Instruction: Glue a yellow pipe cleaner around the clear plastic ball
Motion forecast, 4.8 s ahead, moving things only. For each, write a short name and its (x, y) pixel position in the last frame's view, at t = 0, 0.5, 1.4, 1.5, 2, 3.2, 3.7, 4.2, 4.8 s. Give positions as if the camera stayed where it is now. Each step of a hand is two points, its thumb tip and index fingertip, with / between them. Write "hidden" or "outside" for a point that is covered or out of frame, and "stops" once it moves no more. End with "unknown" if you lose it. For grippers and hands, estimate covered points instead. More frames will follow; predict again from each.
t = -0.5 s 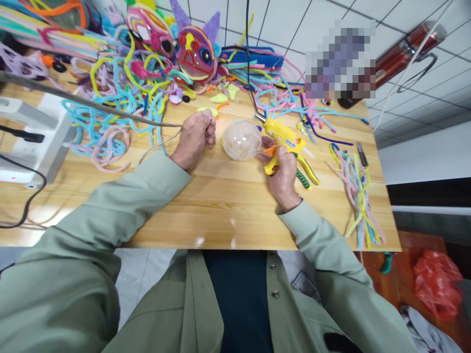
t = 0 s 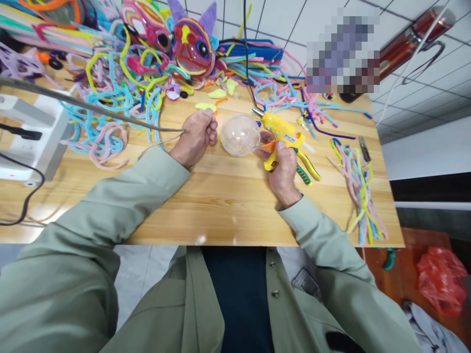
clear plastic ball: (240, 135) (240, 136) (248, 140) (250, 144) (250, 145) (236, 140) stops
yellow hot glue gun: (280, 129) (281, 130) (289, 129) (290, 128) (289, 130) (279, 137) (274, 137) stops
left hand: (215, 98)/(209, 125) (207, 88)/(206, 117) (241, 131)/(226, 132) (244, 138)/(231, 139) (246, 151)/(235, 151) (233, 145)/(223, 139) stops
right hand: (280, 138)/(265, 141) (280, 138)/(264, 140) (287, 136)/(269, 141) (287, 136)/(272, 140) (287, 137)/(270, 143) (278, 141)/(263, 159) (273, 141)/(268, 166) stops

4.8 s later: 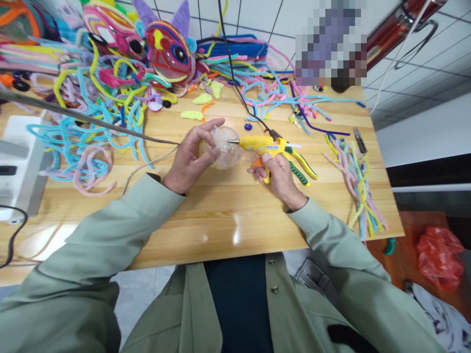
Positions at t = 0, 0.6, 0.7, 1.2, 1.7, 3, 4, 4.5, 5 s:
right hand: (264, 151)/(262, 168) (264, 151)/(264, 168) (264, 151)/(264, 168) (265, 152)/(267, 172) (267, 153)/(267, 173) (266, 156)/(265, 179) stops

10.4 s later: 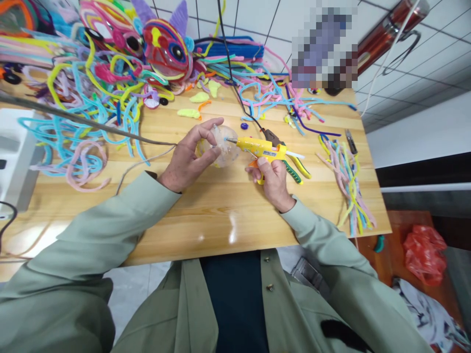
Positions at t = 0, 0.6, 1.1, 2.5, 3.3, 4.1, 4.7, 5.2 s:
yellow hot glue gun: (262, 148) (263, 147) (264, 147) (264, 147) (264, 148) (266, 134) (262, 139) (261, 139)
left hand: (221, 153)/(216, 143) (221, 153)/(216, 144) (221, 153)/(218, 141) (222, 154)/(215, 146) (224, 154)/(214, 148) (222, 148)/(219, 146) (219, 155)/(224, 140) (219, 144)/(215, 133)
right hand: (260, 156)/(256, 178) (263, 154)/(258, 176) (265, 153)/(260, 177) (265, 153)/(260, 175) (264, 154)/(259, 177) (266, 140)/(246, 143) (260, 145)/(242, 146) (261, 147)/(242, 148)

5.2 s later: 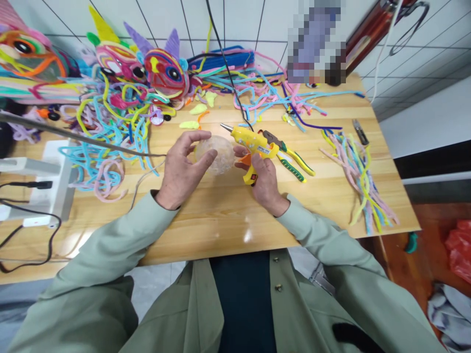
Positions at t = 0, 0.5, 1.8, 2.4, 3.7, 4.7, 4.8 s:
left hand: (215, 151)/(211, 141) (219, 157)/(216, 157) (207, 141)/(204, 145) (206, 137)/(206, 141) (214, 150)/(213, 152) (216, 148)/(213, 147) (217, 152)/(214, 151)

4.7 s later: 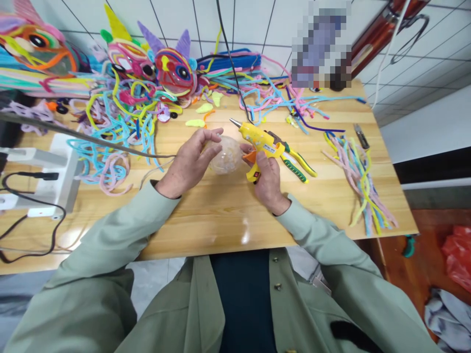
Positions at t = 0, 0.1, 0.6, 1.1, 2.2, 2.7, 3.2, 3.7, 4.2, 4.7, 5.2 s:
clear plastic ball: (225, 155) (226, 155) (229, 156) (224, 154) (224, 155) (229, 160) (229, 160) (229, 160) (228, 161) (230, 164) (223, 154)
yellow hot glue gun: (261, 140) (261, 140) (267, 132) (257, 138) (260, 139) (270, 157) (272, 162) (272, 161) (271, 144) (278, 136) (270, 146)
left hand: (222, 145)/(219, 145) (223, 149)/(220, 148) (226, 150)/(221, 149) (213, 137)/(215, 138) (214, 135)/(219, 136) (216, 136)/(219, 141) (216, 136)/(219, 140) (216, 135)/(219, 141) (204, 116)/(207, 128) (223, 137)/(221, 144) (208, 120)/(206, 129)
right hand: (259, 148)/(242, 148) (259, 148)/(242, 148) (261, 143)/(240, 144) (255, 146)/(236, 146) (258, 149)/(240, 153) (264, 164)/(264, 187) (268, 170)/(269, 193) (267, 169)/(270, 191) (268, 151)/(270, 173) (279, 144)/(264, 166) (268, 151)/(268, 174)

